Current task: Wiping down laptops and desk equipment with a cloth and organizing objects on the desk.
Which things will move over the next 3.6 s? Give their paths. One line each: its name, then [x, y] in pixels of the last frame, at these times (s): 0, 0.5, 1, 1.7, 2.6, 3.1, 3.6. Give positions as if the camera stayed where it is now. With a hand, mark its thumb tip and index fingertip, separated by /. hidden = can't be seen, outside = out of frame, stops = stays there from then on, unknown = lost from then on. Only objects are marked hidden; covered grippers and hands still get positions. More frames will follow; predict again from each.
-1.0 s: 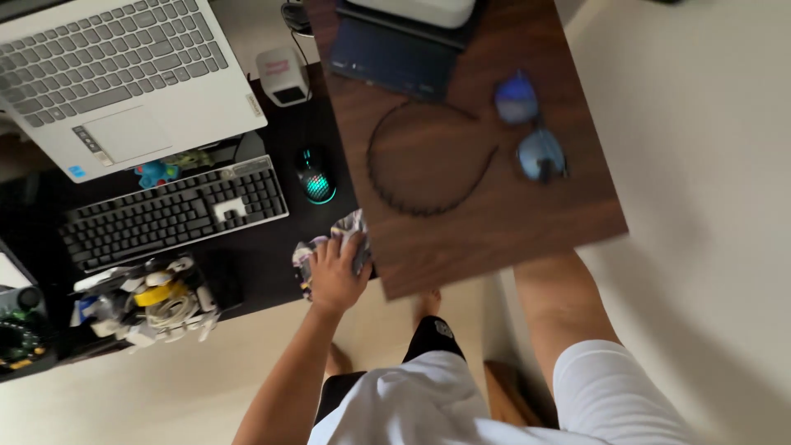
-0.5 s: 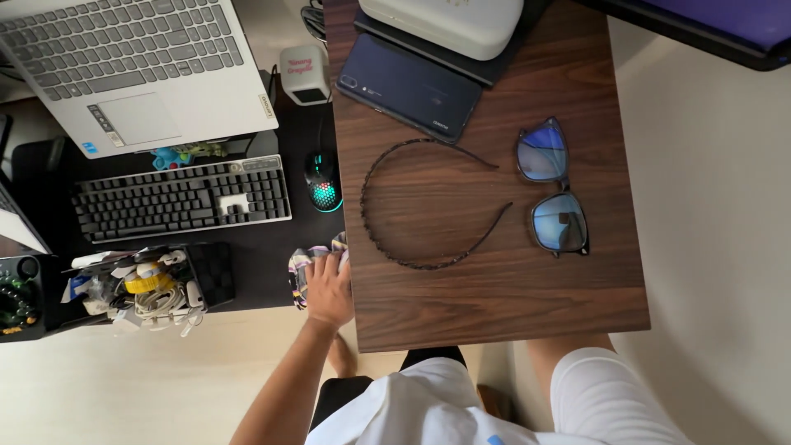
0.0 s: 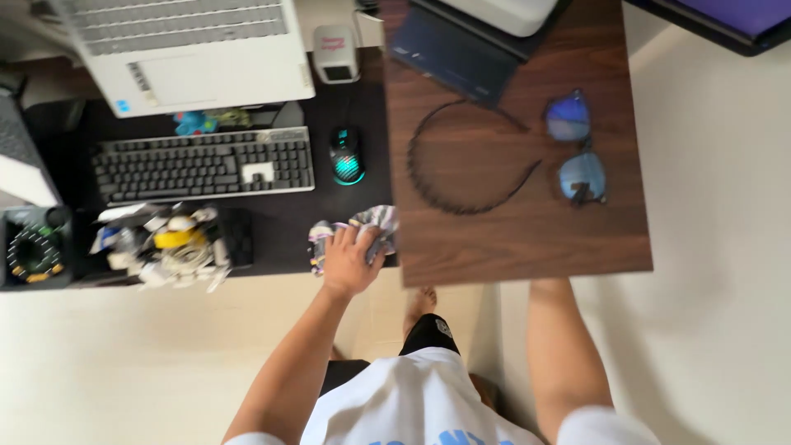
striped patterned cloth: [352, 237] [236, 350] outside [108, 391] [144, 358] [150, 406] [356, 442]
small pink fan: hidden [382, 325] [91, 420] outside [15, 229] outside outside
left hand: [382, 252]/[375, 229] [231, 357]/[235, 343] outside/[90, 427] outside outside [148, 374]/[167, 346] outside/[360, 408]
right hand: [570, 222]/[574, 204] [408, 357]/[414, 329] [78, 401]/[81, 379] [79, 353]/[84, 352] [151, 351]/[158, 344] [172, 425]/[176, 399] outside

